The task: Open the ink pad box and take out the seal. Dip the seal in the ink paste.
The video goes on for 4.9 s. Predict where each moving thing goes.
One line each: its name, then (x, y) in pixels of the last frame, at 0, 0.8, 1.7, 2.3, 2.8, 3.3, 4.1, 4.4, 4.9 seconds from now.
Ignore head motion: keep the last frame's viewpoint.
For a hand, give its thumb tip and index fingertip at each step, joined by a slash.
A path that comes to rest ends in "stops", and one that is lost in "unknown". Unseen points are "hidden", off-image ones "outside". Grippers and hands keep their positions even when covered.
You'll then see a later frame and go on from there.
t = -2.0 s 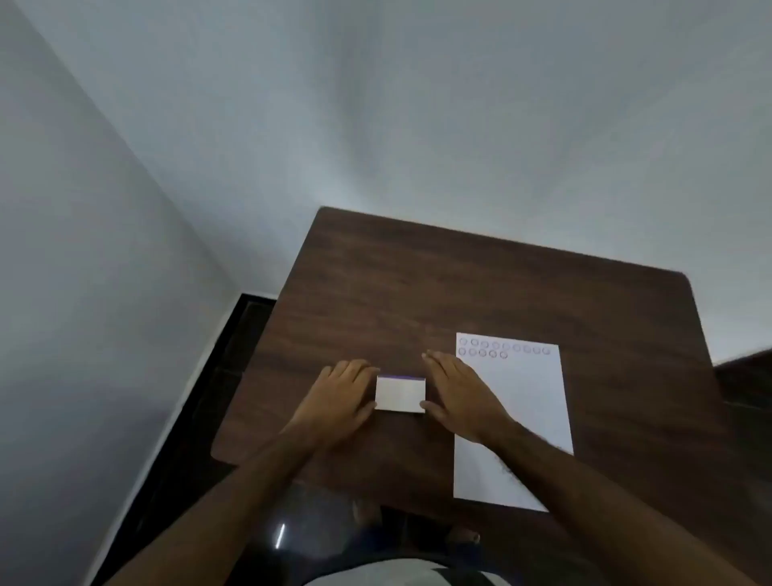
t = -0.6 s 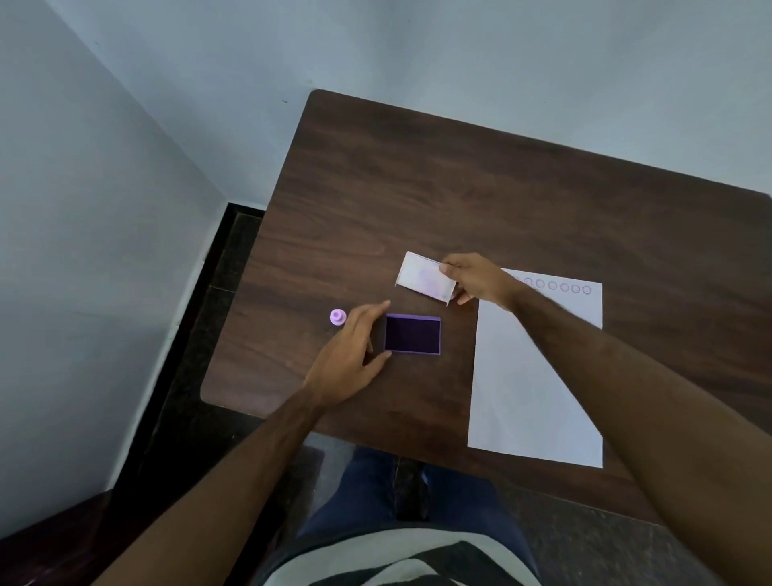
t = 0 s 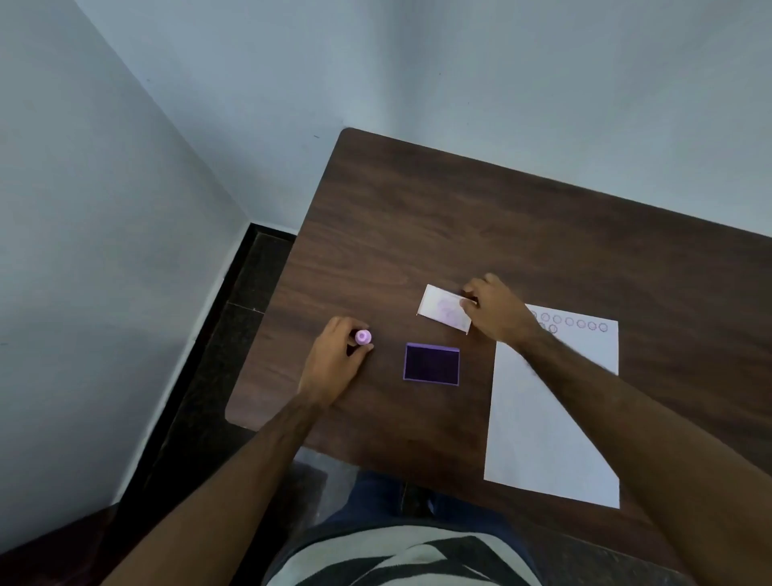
small pink seal stamp: (363, 337) (442, 337) (456, 365) (421, 362) (415, 363) (415, 364) (413, 365) (413, 365) (455, 339)
round lilac seal cap: (363, 341) (433, 336) (391, 324) stops
purple ink pad base: (432, 364) (432, 364) (432, 364) (412, 361) (410, 362) (409, 363) (409, 361) (409, 361) (432, 362)
left hand: (369, 344)/(367, 334) (438, 353)/(440, 325) (395, 338)/(395, 309) (414, 381)/(414, 341) (412, 383)/(411, 341) (411, 383)/(409, 345) (411, 382)/(408, 347) (411, 381)/(408, 346) (426, 386)/(422, 324)
right hand: (464, 298)/(467, 292) (446, 335)/(447, 327) (455, 361)/(459, 362) (415, 352)/(420, 347) (415, 367)/(410, 351) (413, 374)/(405, 346) (411, 377)/(404, 348) (408, 377)/(406, 345) (459, 336)/(456, 340)

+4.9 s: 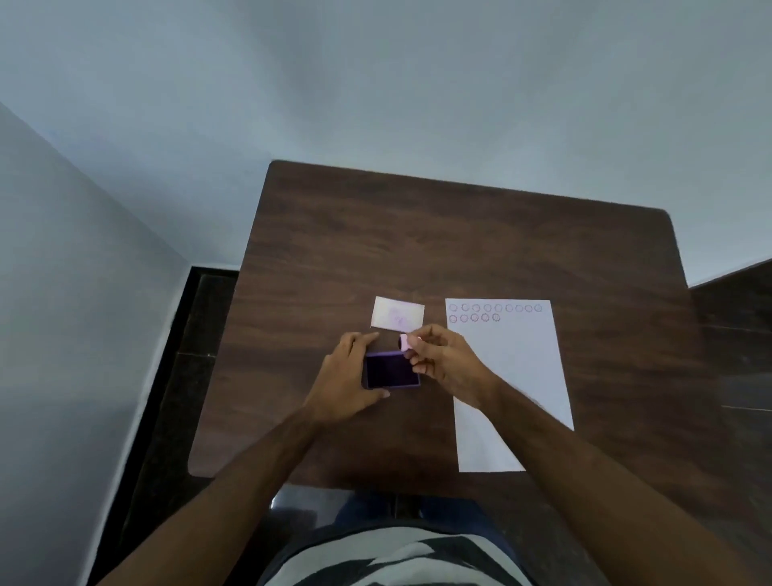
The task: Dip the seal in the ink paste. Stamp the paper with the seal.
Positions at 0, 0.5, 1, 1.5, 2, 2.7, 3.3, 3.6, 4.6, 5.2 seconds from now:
small pink seal stamp: (407, 343) (478, 343) (543, 324) (525, 323) (519, 328) (510, 328) (511, 327) (510, 327) (511, 328) (527, 321)
white stamped paper sheet: (509, 379) (509, 379) (511, 384) (524, 387) stops
left hand: (389, 394)/(376, 335) (430, 359)/(442, 340) (482, 355)/(494, 318) (498, 365)/(496, 334) (504, 361)/(497, 332) stops
right hand: (409, 340)/(408, 344) (486, 340)/(475, 342) (548, 322)/(541, 322) (517, 322)/(524, 321) (509, 329)/(520, 326) (501, 337)/(513, 316) (502, 337)/(511, 317) (502, 335)/(511, 315) (503, 334)/(511, 314) (520, 323)/(525, 319)

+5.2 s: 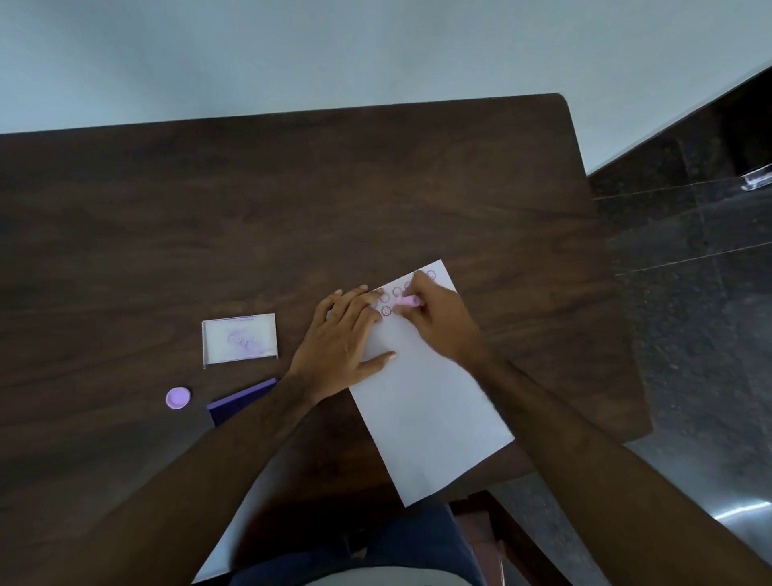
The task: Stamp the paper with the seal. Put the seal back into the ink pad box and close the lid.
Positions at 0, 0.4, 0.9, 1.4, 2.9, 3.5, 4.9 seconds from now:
small pink seal stamp: (408, 301) (455, 285) (453, 287) (344, 321) (169, 446) (152, 423) hidden
round lilac seal cap: (177, 398) (177, 398) (177, 398) (177, 398) (154, 455) (141, 428) hidden
left hand: (393, 353)/(376, 319) (391, 352)/(376, 320) (391, 352)/(375, 322) (164, 411)/(136, 383) (175, 470)/(131, 424) (160, 429)/(149, 404) (202, 368)/(199, 342)
right hand: (400, 306)/(406, 298) (457, 285)/(453, 289) (456, 285)/(453, 292) (347, 311)/(339, 328) (151, 453)/(164, 442) (127, 439)/(151, 408) (280, 349)/(276, 330)

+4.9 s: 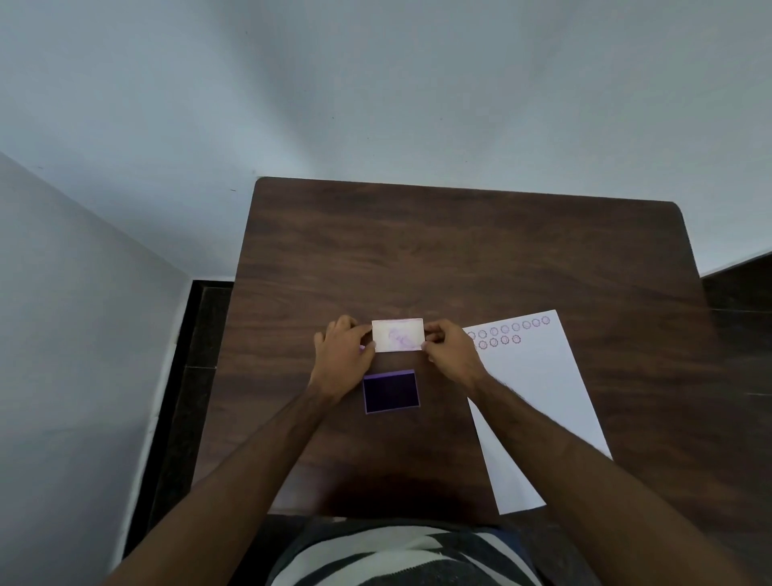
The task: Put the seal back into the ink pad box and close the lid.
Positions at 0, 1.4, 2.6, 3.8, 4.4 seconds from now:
white ink pad lid: (398, 335) (395, 391) stops
purple ink pad base: (391, 391) (391, 391) (389, 376) stops
left hand: (372, 343)/(370, 326) (367, 419)/(371, 389) (367, 416)/(361, 384) (361, 397)/(358, 386) (359, 391)/(359, 383)
right hand: (427, 343)/(425, 330) (418, 391)/(424, 372) (413, 389)/(420, 379) (411, 384)/(419, 377) (412, 381)/(419, 375)

